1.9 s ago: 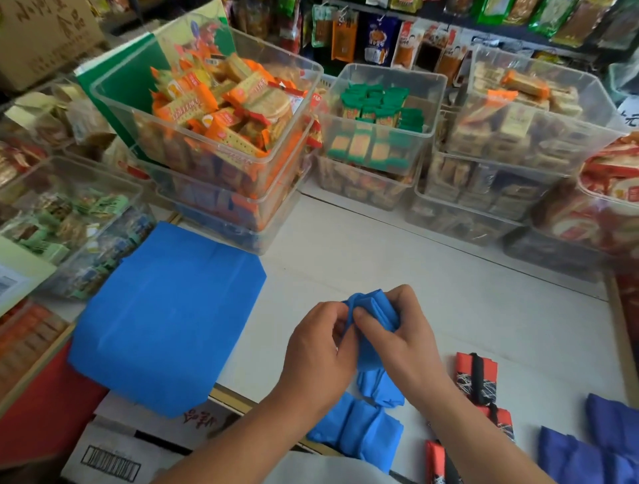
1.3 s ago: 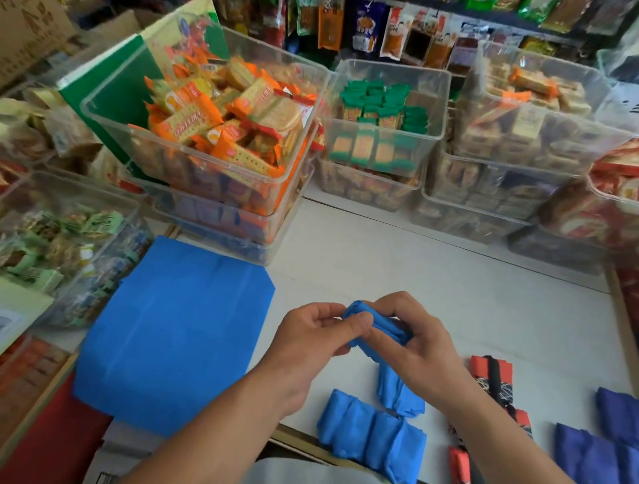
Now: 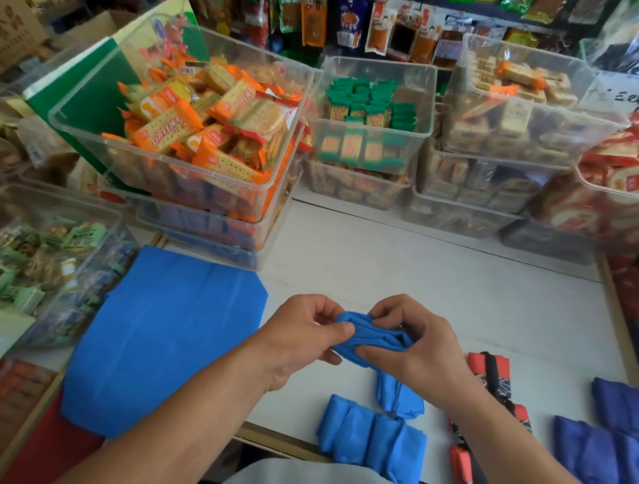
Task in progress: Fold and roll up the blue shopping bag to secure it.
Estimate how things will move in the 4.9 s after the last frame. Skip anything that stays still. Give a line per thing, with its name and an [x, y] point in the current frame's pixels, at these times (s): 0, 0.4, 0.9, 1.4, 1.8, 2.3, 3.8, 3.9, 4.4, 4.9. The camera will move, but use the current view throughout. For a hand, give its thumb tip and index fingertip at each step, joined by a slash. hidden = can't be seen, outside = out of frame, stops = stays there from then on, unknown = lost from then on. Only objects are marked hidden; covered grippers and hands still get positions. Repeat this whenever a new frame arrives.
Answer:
blue fabric shopping bag: [370, 338] [373, 339] [380, 343] [376, 333] [378, 326] [370, 333] [355, 373] stops
blue fabric shopping bag: [165, 337] [165, 337] [165, 337] [165, 337] [165, 337] [165, 337] [177, 335] [178, 334] [190, 335] [268, 315]
left hand: [349, 325]/[345, 324] [348, 309]/[349, 312] [357, 318]/[367, 319] [346, 306]/[356, 308] [360, 325]/[355, 295] [353, 321]/[357, 304] [223, 412]/[215, 417] [220, 410]/[212, 424] [224, 399]/[225, 408] [256, 369]/[249, 376]
right hand: [360, 352]/[379, 335] [356, 346]/[370, 337] [358, 352]/[375, 346] [368, 336]/[361, 318] [393, 312]/[396, 294] [378, 318]/[372, 312] [266, 387]/[267, 399] [275, 384]/[277, 383] [291, 387]/[291, 350] [354, 298]/[352, 303]

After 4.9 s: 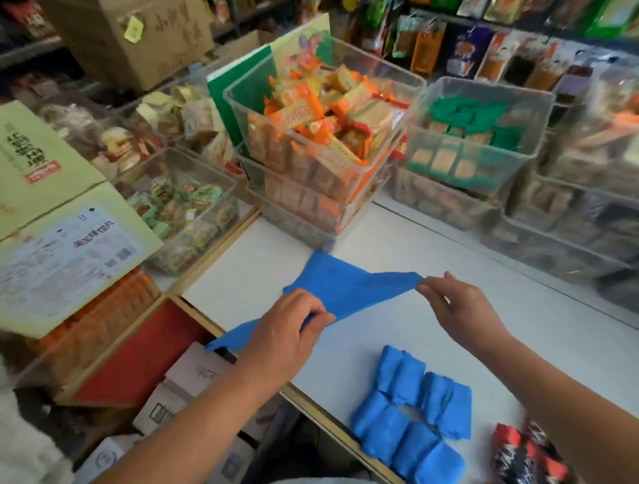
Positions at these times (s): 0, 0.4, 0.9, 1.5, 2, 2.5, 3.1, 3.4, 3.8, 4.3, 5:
blue fabric shopping bag: [334, 289] [375, 315] [399, 278] [450, 284] [431, 290] [444, 283] [432, 292] [423, 307] [419, 310] [417, 309] [423, 299]
left hand: [328, 311]/[318, 319] [413, 336]/[389, 318] [346, 282]/[345, 281] [383, 295]/[376, 296] [369, 257]/[368, 250] [386, 262]/[380, 237] [379, 259]/[371, 259] [365, 287]/[368, 253] [375, 301]/[392, 282] [399, 307]/[401, 283] [395, 298]/[389, 301]
right hand: [421, 288]/[417, 294] [405, 369]/[403, 323] [494, 272]/[478, 260] [500, 367]/[500, 368] [513, 334]/[520, 350] [508, 325]/[508, 337] [512, 329]/[511, 334] [493, 327]/[499, 325] [486, 325]/[490, 321] [432, 312]/[445, 296] [435, 332]/[443, 319]

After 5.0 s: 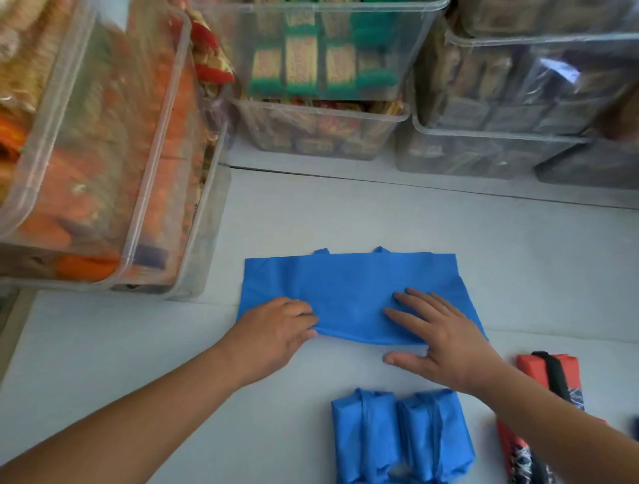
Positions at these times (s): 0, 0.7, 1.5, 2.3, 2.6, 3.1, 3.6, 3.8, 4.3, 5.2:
blue fabric shopping bag: [354, 295] [362, 281] [379, 271] [247, 442] [253, 448] [234, 457] [260, 394] [263, 378] [256, 385] [246, 402]
left hand: [316, 331]/[312, 325] [300, 261]/[284, 258] [312, 275]/[286, 268] outside outside outside [250, 368]/[237, 384] [252, 381]/[235, 357] [279, 439]/[237, 387] [153, 446]/[153, 422]
right hand: [388, 348]/[390, 311] [429, 265]/[440, 259] [462, 237]/[473, 233] [216, 413]/[233, 349] [246, 424]/[246, 373] [242, 435]/[232, 428] [259, 365]/[266, 363] [264, 341]/[285, 343] [256, 341]/[249, 307] [232, 352]/[258, 315]

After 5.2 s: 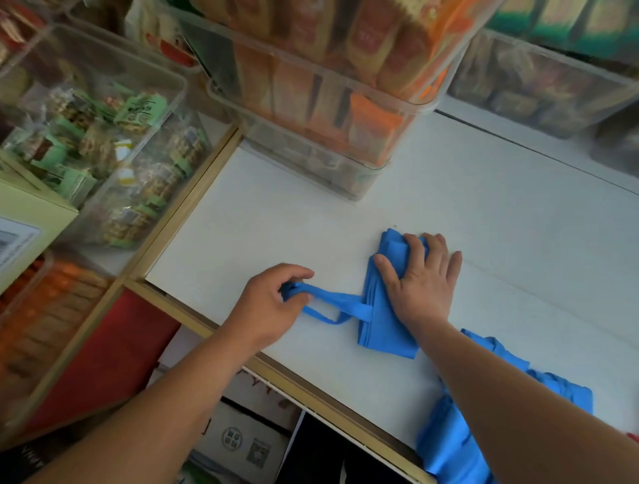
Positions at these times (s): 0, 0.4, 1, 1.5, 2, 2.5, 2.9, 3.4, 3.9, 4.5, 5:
blue fabric shopping bag: [384, 299] [388, 291] [394, 288] [402, 325] [389, 318] [381, 326] [369, 323] [369, 323] [367, 318] [379, 309] [371, 293]
left hand: [306, 295]/[314, 276] [380, 356]/[395, 312] [381, 335]/[403, 313] [393, 322]/[391, 317] [386, 313]/[376, 282] [368, 340]/[375, 311] [340, 355]/[341, 317] [314, 344]/[317, 340] [301, 282]/[294, 302] [307, 295]/[292, 288] [290, 331]/[295, 313]
right hand: [381, 256]/[406, 238] [386, 251]/[408, 242] [405, 235]/[411, 235] [384, 283]/[396, 290] [402, 291]/[399, 289] [398, 319]/[394, 290] [372, 320]/[379, 288] [372, 321]/[375, 283] [354, 316]/[372, 286] [339, 308]/[365, 290] [344, 302]/[364, 277]

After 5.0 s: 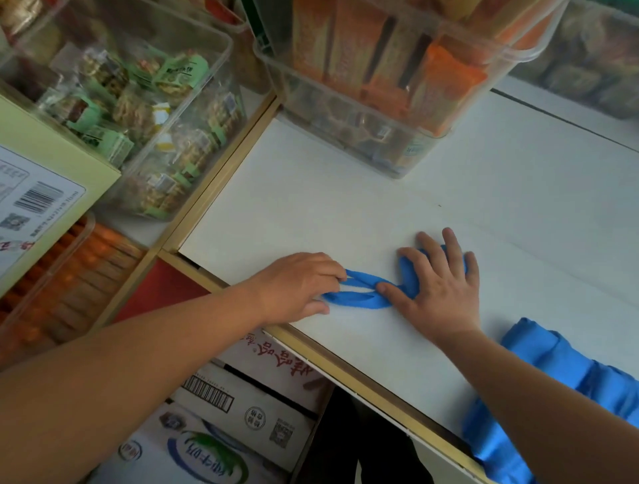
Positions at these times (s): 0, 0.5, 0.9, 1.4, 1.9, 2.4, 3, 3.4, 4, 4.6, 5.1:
blue fabric shopping bag: [414, 273] [418, 270] [422, 268] [420, 266] [421, 266] [418, 269] [416, 269] [416, 267] [415, 266] [415, 273] [430, 282]
left hand: [327, 309]/[332, 291] [371, 311]/[363, 313] [354, 254]/[348, 268] [367, 257]/[357, 275] [360, 271]/[343, 263] [333, 297]/[333, 294] [381, 254]/[363, 266] [365, 247]/[359, 257] [361, 262]/[359, 276] [377, 259]/[370, 272] [390, 256]/[376, 280]
right hand: [385, 281]/[404, 257] [392, 275]/[404, 250] [385, 278]/[403, 250] [397, 273]/[408, 253] [381, 283]/[404, 254] [387, 279]/[405, 253] [396, 271]/[403, 250] [393, 270]/[403, 255] [394, 272]/[404, 255] [411, 267]/[398, 254] [413, 262]/[449, 262]

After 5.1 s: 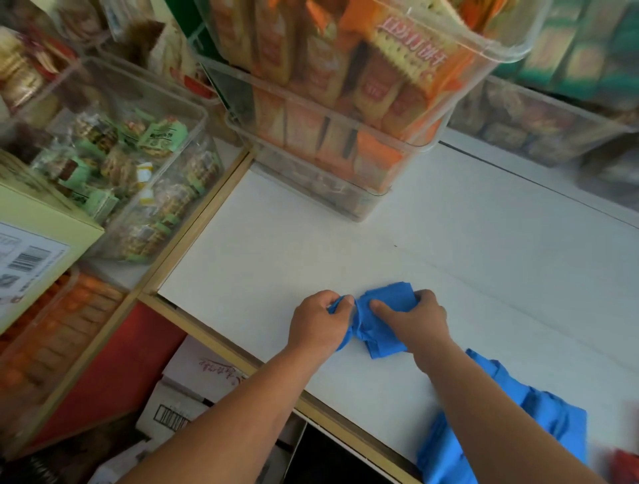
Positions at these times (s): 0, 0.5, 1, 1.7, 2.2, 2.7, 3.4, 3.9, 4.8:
blue fabric shopping bag: [384, 317] [474, 399] outside outside outside outside outside outside outside
left hand: [348, 295]/[337, 316] [418, 352]/[399, 366] outside outside outside outside outside outside outside
right hand: [369, 300]/[405, 298] [482, 435]/[504, 396] outside outside unknown

